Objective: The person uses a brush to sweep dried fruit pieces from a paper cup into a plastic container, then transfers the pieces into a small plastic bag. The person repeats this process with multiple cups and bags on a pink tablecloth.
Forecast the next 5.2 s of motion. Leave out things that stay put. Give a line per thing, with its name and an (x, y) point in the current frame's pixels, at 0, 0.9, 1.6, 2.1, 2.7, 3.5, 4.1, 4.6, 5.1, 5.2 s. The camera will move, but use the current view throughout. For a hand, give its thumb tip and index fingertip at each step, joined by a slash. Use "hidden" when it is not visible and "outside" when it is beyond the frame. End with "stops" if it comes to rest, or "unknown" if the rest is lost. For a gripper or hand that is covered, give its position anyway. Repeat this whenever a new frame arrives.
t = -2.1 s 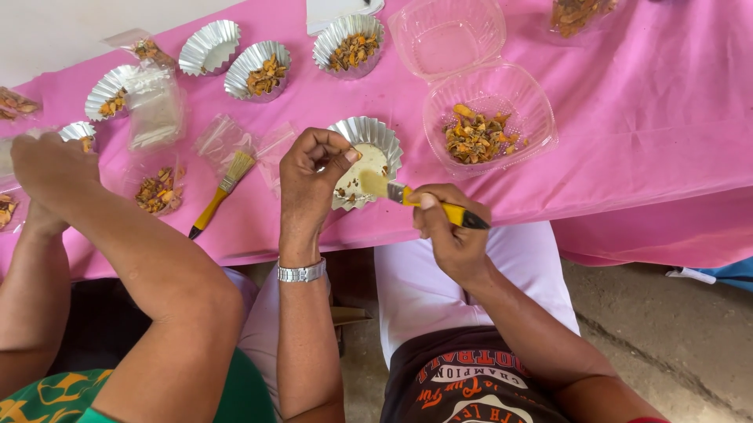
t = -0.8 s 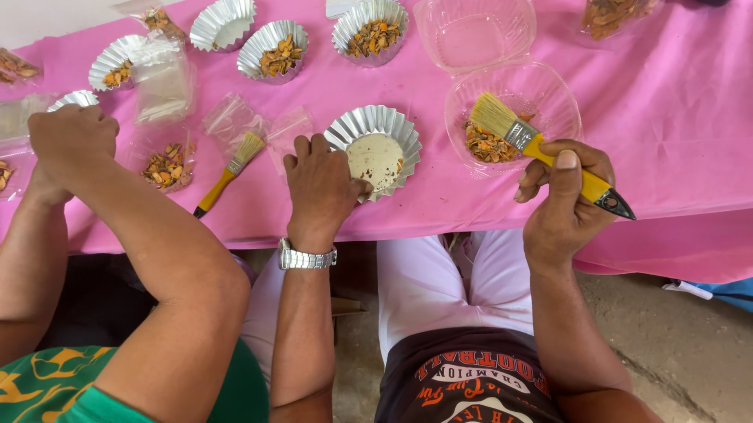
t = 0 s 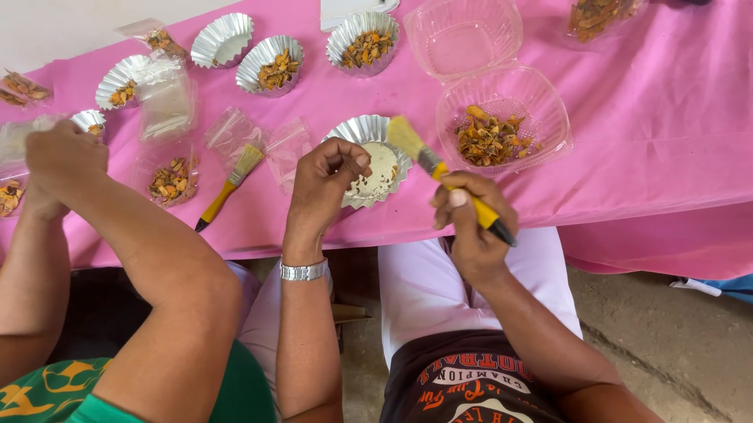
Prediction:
yellow-handled paintbrush: (448, 179) (516, 148) (560, 137) (550, 136) (510, 151) (433, 183) (681, 106) (623, 94) (600, 111) (602, 118)
fluted foil cup with crumbs: (368, 161) (368, 161) (368, 161) (368, 161) (368, 161) (368, 161) (368, 161) (361, 162) (353, 150) (348, 147)
left hand: (367, 158)/(366, 162) (416, 137)/(417, 136) (368, 167)/(378, 160) (384, 178)/(395, 168) (381, 160)/(384, 164) (379, 142)/(381, 139) (479, 127)/(493, 133) (322, 166)/(306, 147) (310, 170)/(320, 154) (305, 166)/(313, 149)
right hand: (457, 194)/(445, 185) (534, 165)/(519, 147) (580, 146)/(563, 140) (567, 144)/(553, 140) (527, 159)/(514, 151) (441, 191)/(425, 186) (682, 119)/(681, 104) (593, 149)/(609, 98) (580, 160)/(597, 108) (582, 162)/(602, 107)

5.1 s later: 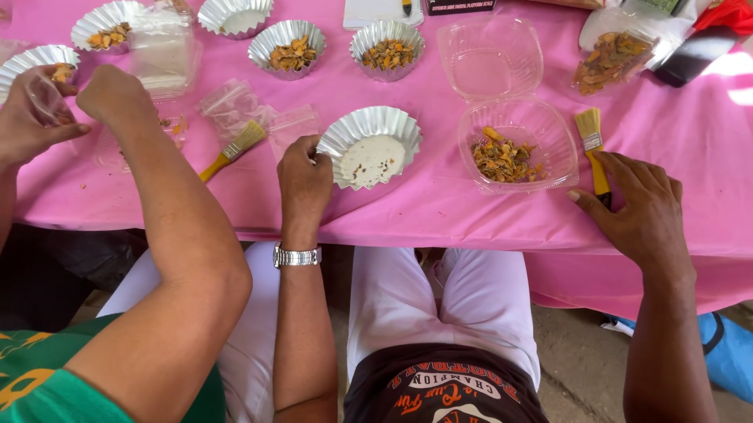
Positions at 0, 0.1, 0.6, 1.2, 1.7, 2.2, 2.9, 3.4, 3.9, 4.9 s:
fluted foil cup with crumbs: (368, 148) (364, 143) (336, 120) (335, 107) stops
left hand: (320, 158)/(331, 145) (316, 154)/(326, 139) (295, 139)/(288, 115) (324, 123)/(320, 109) (468, 69)/(447, 82) (461, 67)/(462, 69) outside outside outside (243, 123)/(243, 115)
right hand: (575, 197)/(595, 154) (577, 199)/(600, 154) (585, 141)/(602, 113) (544, 130)/(546, 119) (576, 51)/(588, 38) (531, 119)/(530, 106) (497, 190)/(470, 173) (506, 159)/(486, 152) (482, 182)/(466, 148) (550, 90)/(540, 85)

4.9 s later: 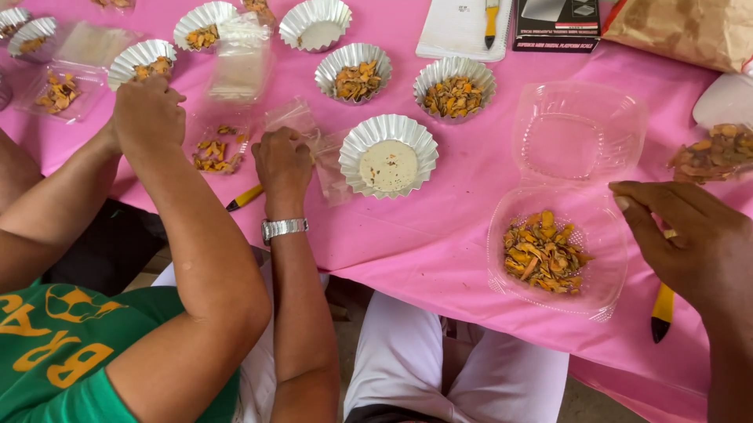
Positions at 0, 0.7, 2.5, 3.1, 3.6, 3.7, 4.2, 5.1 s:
small clear zip bag: (332, 170) (332, 170) (298, 136) (271, 148) (307, 197) (302, 195) (308, 197) (351, 238)
left hand: (298, 149)/(300, 140) (311, 138)/(322, 139) (274, 117)/(271, 100) (240, 103)/(248, 111) (282, 139)/(288, 129) (274, 139)/(270, 118) (288, 161)/(295, 148) (337, 192)/(343, 190)
right hand: (627, 195)/(616, 187) (627, 202)/(617, 187) (345, 91)/(343, 90) (626, 168)/(617, 158) (349, 151)/(346, 125) (345, 138)/(341, 127) (355, 136)/(355, 115) (381, 193)/(365, 181)

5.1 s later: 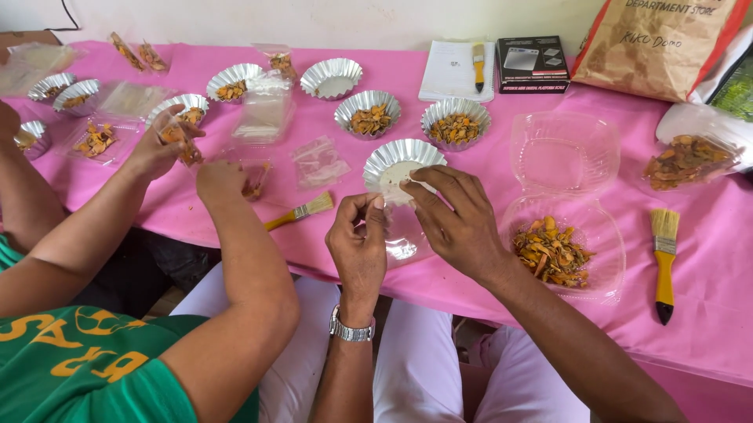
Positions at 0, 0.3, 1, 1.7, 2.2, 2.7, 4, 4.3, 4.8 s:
small clear zip bag: (401, 229) (396, 236) (407, 257) (407, 314) (438, 374) (438, 381) (510, 330) (496, 315) (469, 277)
left hand: (378, 200)/(382, 199) (374, 206)/(379, 206) (392, 230)/(399, 223) (397, 259)/(403, 251) (388, 302)/(396, 299) (399, 319)/(407, 314) (492, 297)/(503, 302) (437, 322)/(489, 260) (452, 318)/(480, 233)
right hand: (417, 198)/(405, 187) (411, 203)/(398, 189) (415, 227)/(409, 219) (419, 261)/(410, 259) (427, 316)/(422, 309) (452, 330)/(443, 331) (545, 353)/(543, 356) (536, 333)/(516, 322) (502, 290)/(460, 270)

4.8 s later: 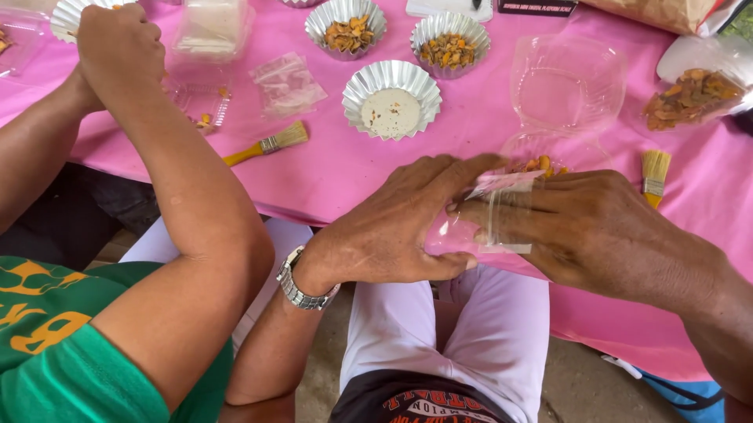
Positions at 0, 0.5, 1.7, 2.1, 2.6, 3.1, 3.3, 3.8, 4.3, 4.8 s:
small clear zip bag: (482, 217) (487, 226) (509, 232) (512, 219) (537, 198) (446, 180) (454, 180) (444, 163) (447, 158) (466, 164)
pale dried fruit sliver: hidden hidden hidden hidden hidden hidden hidden hidden (562, 152) (503, 130)
left hand: (461, 262)/(502, 167) (449, 255)/(494, 189) (470, 251)/(512, 192) (470, 228)/(504, 188) (480, 217)/(513, 185) (457, 202)/(453, 148) (455, 198)/(454, 144) (448, 169)/(445, 124) (467, 171)/(460, 121) (485, 181)/(480, 131)
right hand: (517, 232)/(472, 210) (507, 259)/(466, 222) (507, 260)/(462, 233) (510, 247)/(476, 208) (526, 221)/(507, 192) (565, 215)/(559, 140) (585, 193)/(581, 149) (560, 172)/(557, 159) (567, 156)/(564, 150) (506, 132)/(509, 115)

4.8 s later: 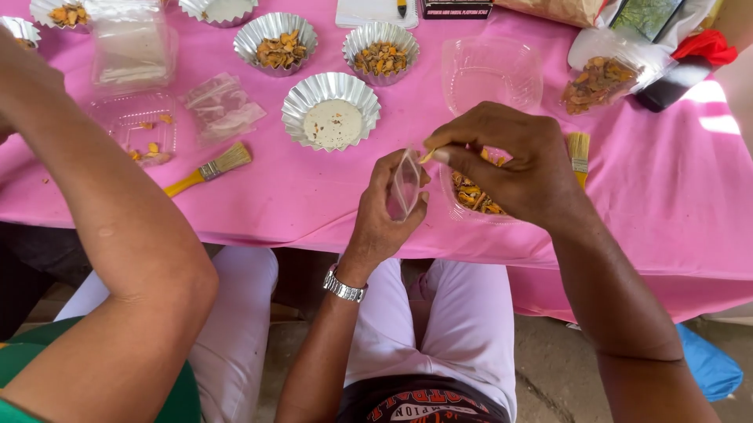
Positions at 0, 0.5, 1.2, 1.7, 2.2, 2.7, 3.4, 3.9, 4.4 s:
pale dried fruit sliver: (427, 156) (418, 171) hidden hidden hidden hidden hidden hidden hidden
orange dried fruit piece: hidden hidden hidden hidden (441, 135) (436, 156) hidden hidden hidden
right hand: (431, 158)/(430, 143) (433, 161)/(418, 157) (483, 196)/(477, 185) (474, 187)/(469, 182) (447, 135)/(442, 126) (441, 158)/(438, 148) (474, 149)/(473, 151) (465, 163)/(467, 162) (476, 151)/(478, 165)

